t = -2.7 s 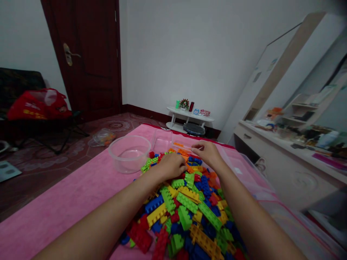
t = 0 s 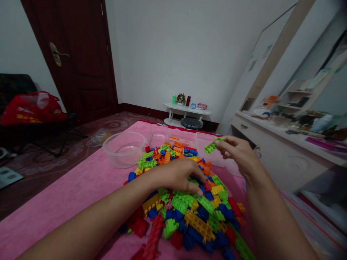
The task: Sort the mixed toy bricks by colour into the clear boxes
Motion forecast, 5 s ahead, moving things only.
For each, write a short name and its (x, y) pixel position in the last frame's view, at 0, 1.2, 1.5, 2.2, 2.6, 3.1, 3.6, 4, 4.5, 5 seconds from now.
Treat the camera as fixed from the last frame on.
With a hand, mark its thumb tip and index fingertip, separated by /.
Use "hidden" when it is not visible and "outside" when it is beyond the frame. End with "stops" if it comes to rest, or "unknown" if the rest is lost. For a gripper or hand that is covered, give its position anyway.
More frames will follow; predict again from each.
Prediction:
green toy brick: (210, 147) (207, 138) (208, 142) (210, 153) stops
small green toy brick: (220, 140) (210, 139) stops
yellow toy brick: hidden (181, 176) (181, 176) (184, 178) (211, 144) (214, 142) (200, 147) (196, 149) (149, 201) (153, 193)
left hand: (201, 195)/(203, 185) (187, 150)/(187, 152) (182, 154)/(184, 155) (171, 168)/(174, 165) (179, 184)/(184, 181) (179, 186)/(182, 181) (181, 171)/(184, 170) (175, 157)/(180, 149) (169, 157)/(175, 157) (170, 158)/(176, 158)
right hand: (215, 142)/(217, 146) (210, 134)/(210, 135) unknown

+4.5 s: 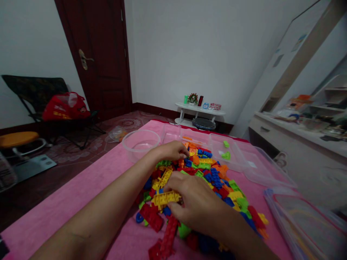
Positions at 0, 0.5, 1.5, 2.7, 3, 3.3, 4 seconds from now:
yellow toy brick: (166, 198) (171, 190) (180, 175) (256, 158) (254, 161) stops
long yellow toy brick: (167, 201) (167, 201) (173, 187) (263, 155) hidden hidden hidden
left hand: (183, 157)/(190, 157) (185, 158)/(190, 158) (182, 160)/(188, 162) (186, 159)/(191, 162) (188, 160)/(189, 163) (186, 159)/(189, 162) (200, 166)/(205, 159)
right hand: (175, 199)/(167, 193) (171, 202)/(165, 197) (177, 181)/(178, 171) (256, 143)/(264, 147) (247, 136)/(247, 135) (223, 158)/(221, 156) (226, 175)/(219, 165)

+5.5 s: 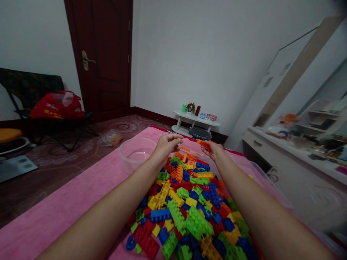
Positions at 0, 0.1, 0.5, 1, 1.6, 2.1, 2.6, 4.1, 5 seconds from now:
square orange toy brick: (205, 145) (205, 145) (206, 145) (202, 156) (210, 171) (206, 156) (204, 146) (199, 152) (199, 152)
flat orange toy brick: hidden hidden hidden (191, 161) (196, 167) (202, 174) (197, 146) (190, 148) (190, 148)
left hand: (183, 140)/(183, 138) (182, 140)/(182, 138) (182, 140)/(183, 138) (199, 158)/(198, 154) (204, 167)/(203, 160) (212, 177)/(213, 168) (185, 147)/(188, 147) (183, 177)/(186, 166) (178, 155)/(186, 146)
right hand: (205, 142)/(206, 141) (205, 141)/(206, 141) (207, 142)/(208, 141) (195, 154)/(196, 153) (220, 161)/(211, 161) (212, 168)/(209, 165) (210, 137)/(210, 139) (246, 168)/(247, 168) (200, 176)/(194, 170)

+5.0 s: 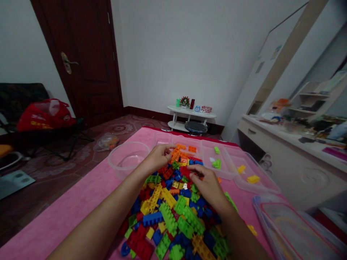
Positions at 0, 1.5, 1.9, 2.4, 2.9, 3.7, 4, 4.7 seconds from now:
long orange toy brick: (175, 155) (178, 188) (187, 169) (186, 148) stops
handful of red toy bricks: hidden hidden hidden hidden (194, 184) (188, 162) (184, 167) (178, 164)
left hand: (169, 157)/(176, 146) (171, 181)/(174, 183) (181, 168)/(183, 166) (197, 198)/(189, 191) (189, 190)/(187, 187) (194, 169)/(189, 167) (185, 155)/(191, 158) (181, 157)/(185, 158)
right hand: (190, 175)/(185, 170) (198, 183)/(199, 178) (186, 171)/(184, 160) (193, 150)/(194, 142) (215, 166)/(213, 164) (222, 175)/(219, 172) (200, 167)/(197, 161) (218, 209)/(218, 207)

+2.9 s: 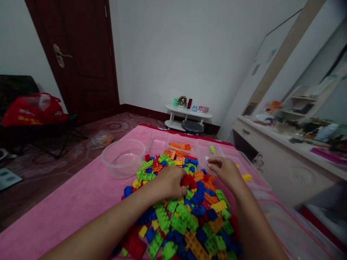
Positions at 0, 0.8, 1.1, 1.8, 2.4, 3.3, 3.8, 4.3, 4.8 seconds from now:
handful of red toy bricks: (188, 182) (182, 160) (178, 165) (172, 162) (183, 169) (156, 135) (158, 139) (160, 144) (160, 144)
left hand: (184, 187)/(182, 185) (189, 167)/(184, 165) (180, 153)/(187, 156) (176, 155)/(180, 156) (184, 154)/(192, 162) (151, 120)/(155, 126) (173, 147)/(175, 147) (151, 156)/(155, 155) (157, 161)/(160, 158)
right hand: (210, 165)/(208, 162) (216, 174)/(214, 170) (194, 165)/(192, 158) (211, 206)/(211, 204) (198, 167)/(193, 158) (202, 163)/(199, 163) (201, 167)/(198, 166) (188, 184)/(179, 176) (189, 180)/(180, 175)

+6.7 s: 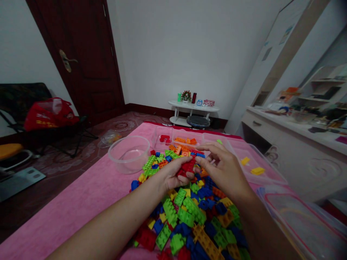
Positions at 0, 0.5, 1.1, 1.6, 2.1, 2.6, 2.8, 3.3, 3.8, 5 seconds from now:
small bunch of red toy bricks: (187, 168) (163, 136) (159, 148) (159, 148) (159, 148) (159, 148) (159, 148) (159, 148) (159, 148) hidden
blue toy bricks: hidden hidden hidden hidden hidden (177, 160) (177, 161) (180, 155) (123, 165) (123, 165)
left hand: (192, 156)/(195, 161) (173, 125)/(171, 127) (200, 172)/(202, 170) (195, 165)/(196, 166) (194, 164)/(196, 165) (192, 157)/(189, 163) (191, 159)/(189, 161) (178, 146)/(187, 150) (141, 134)/(138, 127) (169, 146)/(170, 147)
right hand: (199, 158)/(196, 151) (211, 151)/(208, 150) (209, 201)/(207, 183) (210, 184)/(210, 186) (205, 179)/(203, 182) (202, 181)/(206, 179) (210, 196)/(208, 192) (200, 156)/(199, 151) (206, 154)/(204, 154) (175, 213)/(174, 203)

